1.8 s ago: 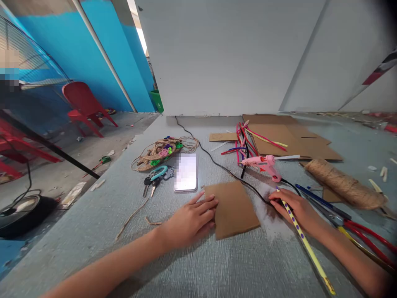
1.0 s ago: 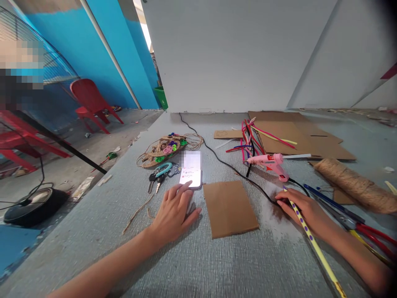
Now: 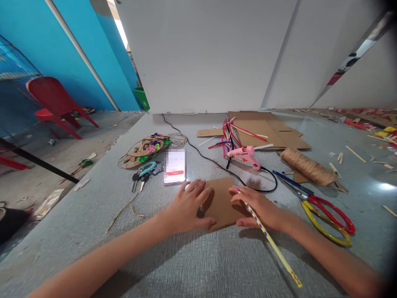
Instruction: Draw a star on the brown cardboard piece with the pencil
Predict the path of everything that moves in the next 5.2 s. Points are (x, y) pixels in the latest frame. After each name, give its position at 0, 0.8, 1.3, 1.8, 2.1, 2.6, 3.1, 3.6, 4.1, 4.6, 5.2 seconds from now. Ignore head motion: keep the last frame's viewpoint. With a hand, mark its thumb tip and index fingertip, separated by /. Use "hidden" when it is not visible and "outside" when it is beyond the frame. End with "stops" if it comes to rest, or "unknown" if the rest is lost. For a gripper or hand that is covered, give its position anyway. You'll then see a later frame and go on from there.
small square brown cardboard piece: (223, 202) (225, 209) (226, 213) (229, 207) (226, 205) stops
yellow pencil with purple dots: (265, 232) (262, 216) (261, 207) (263, 198) (253, 193) (254, 197) (256, 191) (254, 193) (259, 192) stops
left hand: (212, 217)/(212, 187) (186, 187)/(168, 164) (187, 212)/(196, 204) (216, 241)/(222, 219) (216, 240)/(222, 221) (210, 234)/(219, 229) (210, 240)/(218, 237) stops

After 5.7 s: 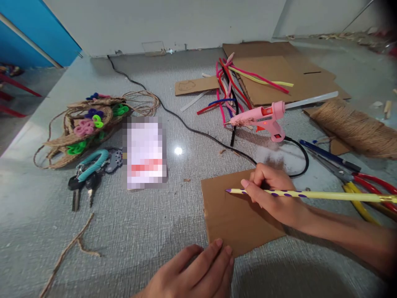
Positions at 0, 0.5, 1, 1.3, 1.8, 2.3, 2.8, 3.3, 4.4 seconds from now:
yellow pencil with purple dots: (308, 195) (308, 195) (306, 198) (308, 201) (308, 201) (309, 210) (308, 213) (313, 203) (306, 208)
left hand: (220, 280)/(235, 267) (220, 283)/(235, 266) (220, 284)/(236, 266) (218, 286)/(234, 268) (219, 283)/(234, 267) (218, 281)/(234, 266) (218, 284)/(234, 268) (218, 283)/(234, 267) outside/(233, 268)
right hand: (241, 181)/(260, 193) (240, 189)/(261, 200) (243, 189)/(262, 200) (242, 194)/(264, 204) (243, 195)/(264, 205) (242, 206)/(265, 213) (242, 210)/(264, 216) (249, 186)/(258, 193) (233, 198)/(252, 207)

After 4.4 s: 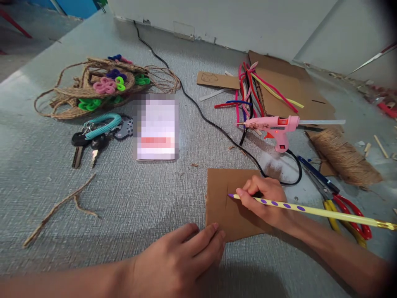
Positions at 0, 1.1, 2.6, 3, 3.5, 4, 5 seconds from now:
yellow pencil with purple dots: (301, 209) (304, 190) (298, 173) (295, 172) (310, 173) (297, 173) (309, 183)
left hand: (216, 279)/(225, 250) (215, 270)/(226, 251) (220, 264)/(228, 249) (221, 266)/(229, 251) (220, 269)/(227, 250) (222, 266)/(229, 249) (217, 265)/(227, 253)
right hand: (236, 191)/(251, 201) (249, 175)/(250, 175) (234, 178)/(249, 184) (236, 179)/(250, 183) (241, 184)/(257, 189) (239, 188)/(255, 191) (242, 193)/(259, 200)

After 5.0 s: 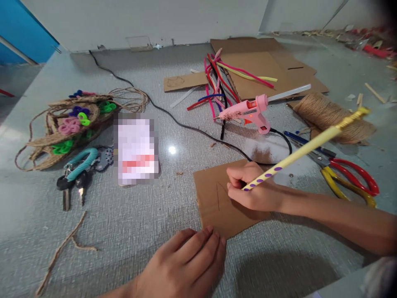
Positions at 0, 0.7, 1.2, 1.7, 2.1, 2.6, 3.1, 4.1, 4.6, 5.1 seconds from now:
small square brown cardboard piece: (230, 200) (230, 200) (230, 200) (230, 200) (230, 200) (230, 200) (224, 195) (213, 210) stops
yellow pencil with purple dots: (288, 160) (288, 162) (274, 159) (282, 162) (289, 165) (314, 158) (245, 130) (290, 176) (271, 178) (270, 177)
left hand: (214, 266)/(228, 250) (215, 266)/(227, 248) (214, 264)/(226, 247) (215, 268)/(227, 248) (215, 269)/(227, 248) (213, 265)/(226, 245) (212, 257)/(211, 239) (211, 275)/(211, 263) (212, 278)/(213, 257) (209, 277)/(212, 255)
right hand: (230, 187)/(245, 190) (229, 187)/(243, 188) (230, 192)/(243, 192) (229, 189)/(243, 191) (228, 184)/(241, 186) (228, 169)/(244, 176) (248, 159)/(234, 127) (227, 201)/(228, 205) (208, 187)/(224, 193) (210, 204)/(230, 205)

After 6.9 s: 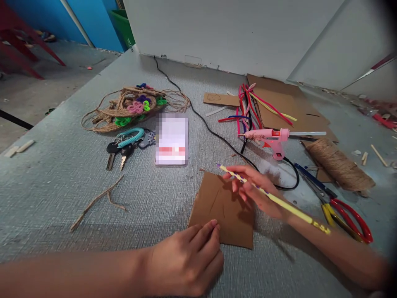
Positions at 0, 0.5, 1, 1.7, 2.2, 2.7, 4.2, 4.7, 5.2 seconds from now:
small square brown cardboard piece: (224, 209) (235, 215) stops
yellow pencil with purple dots: (270, 196) (298, 202) (293, 186) (286, 184) (287, 186) (302, 194) (291, 201) (291, 202) (257, 166)
left hand: (216, 260)/(215, 250) outside/(239, 259) (221, 280)/(239, 260) stops
right hand: (241, 184)/(228, 174) (235, 186)/(235, 186) (233, 187)/(247, 195) (233, 193)/(247, 199) (234, 195)/(248, 200) (240, 182)/(245, 188) (235, 189)/(248, 199) (234, 191)/(247, 200) (255, 181)/(256, 151)

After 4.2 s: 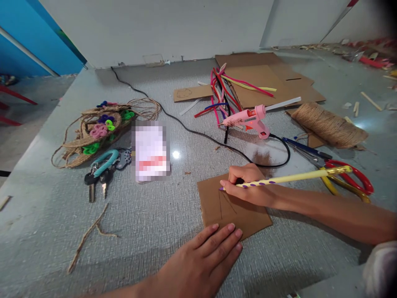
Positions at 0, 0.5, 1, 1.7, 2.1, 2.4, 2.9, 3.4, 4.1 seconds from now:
yellow pencil with purple dots: (279, 180) (279, 181) (232, 156) (273, 177) (281, 180) (286, 181) (285, 191) (282, 189) (277, 174)
right hand: (222, 183)/(238, 189) (222, 185)/(238, 190) (234, 172)/(227, 140) (233, 163)/(227, 174) (221, 186)/(225, 186) (224, 185)/(236, 191) (223, 186)/(235, 193) (222, 197)/(236, 200) (226, 186)/(240, 194)

